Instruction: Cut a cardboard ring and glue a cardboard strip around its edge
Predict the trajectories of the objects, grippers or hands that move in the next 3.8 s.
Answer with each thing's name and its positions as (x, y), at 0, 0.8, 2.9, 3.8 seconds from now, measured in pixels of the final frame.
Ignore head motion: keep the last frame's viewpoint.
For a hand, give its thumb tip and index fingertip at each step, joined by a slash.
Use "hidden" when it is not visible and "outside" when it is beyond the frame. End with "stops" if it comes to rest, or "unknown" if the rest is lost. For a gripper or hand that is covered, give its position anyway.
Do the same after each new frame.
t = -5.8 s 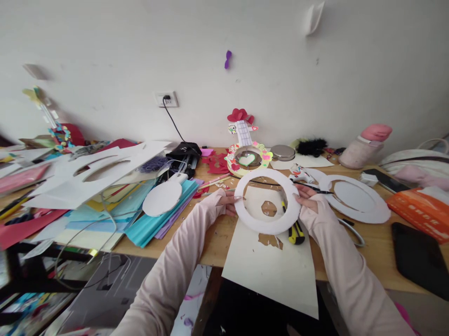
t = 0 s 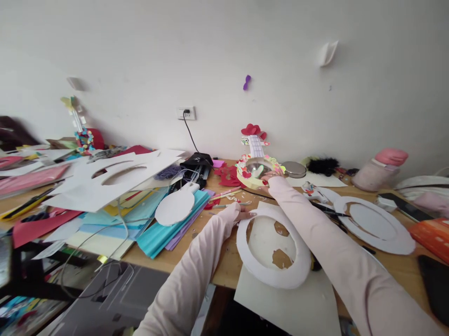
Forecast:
flat white cardboard ring: (374, 224) (374, 224) (378, 212) (271, 234)
right hand: (260, 188)/(258, 183) (260, 175)/(262, 168) (342, 213)/(346, 210) (271, 275)/(264, 253)

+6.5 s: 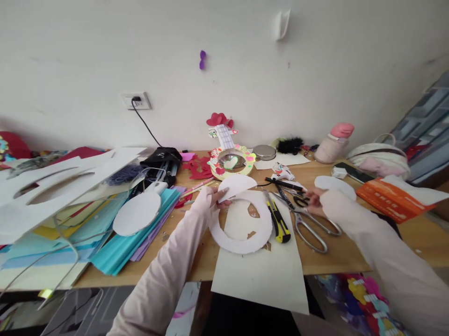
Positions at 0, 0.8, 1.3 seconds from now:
large silver scissors: (305, 221) (317, 231) (330, 242)

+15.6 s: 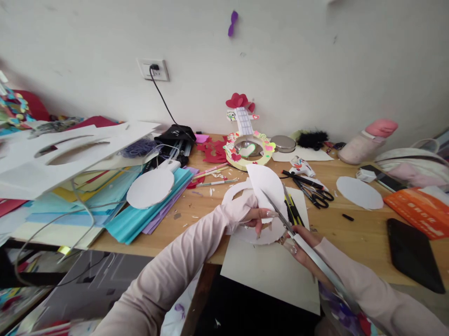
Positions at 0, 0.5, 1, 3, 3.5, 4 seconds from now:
white half-round cardboard piece: (267, 189) (268, 189) (270, 189) (264, 205) (258, 204) (260, 193)
large silver scissors: hidden (306, 243) (311, 240) hidden hidden (354, 243)
left hand: (279, 216)/(256, 232) (282, 215)/(257, 229) (283, 216)/(263, 232) (277, 201)/(276, 206) (272, 194)/(258, 194) (269, 205)/(257, 202)

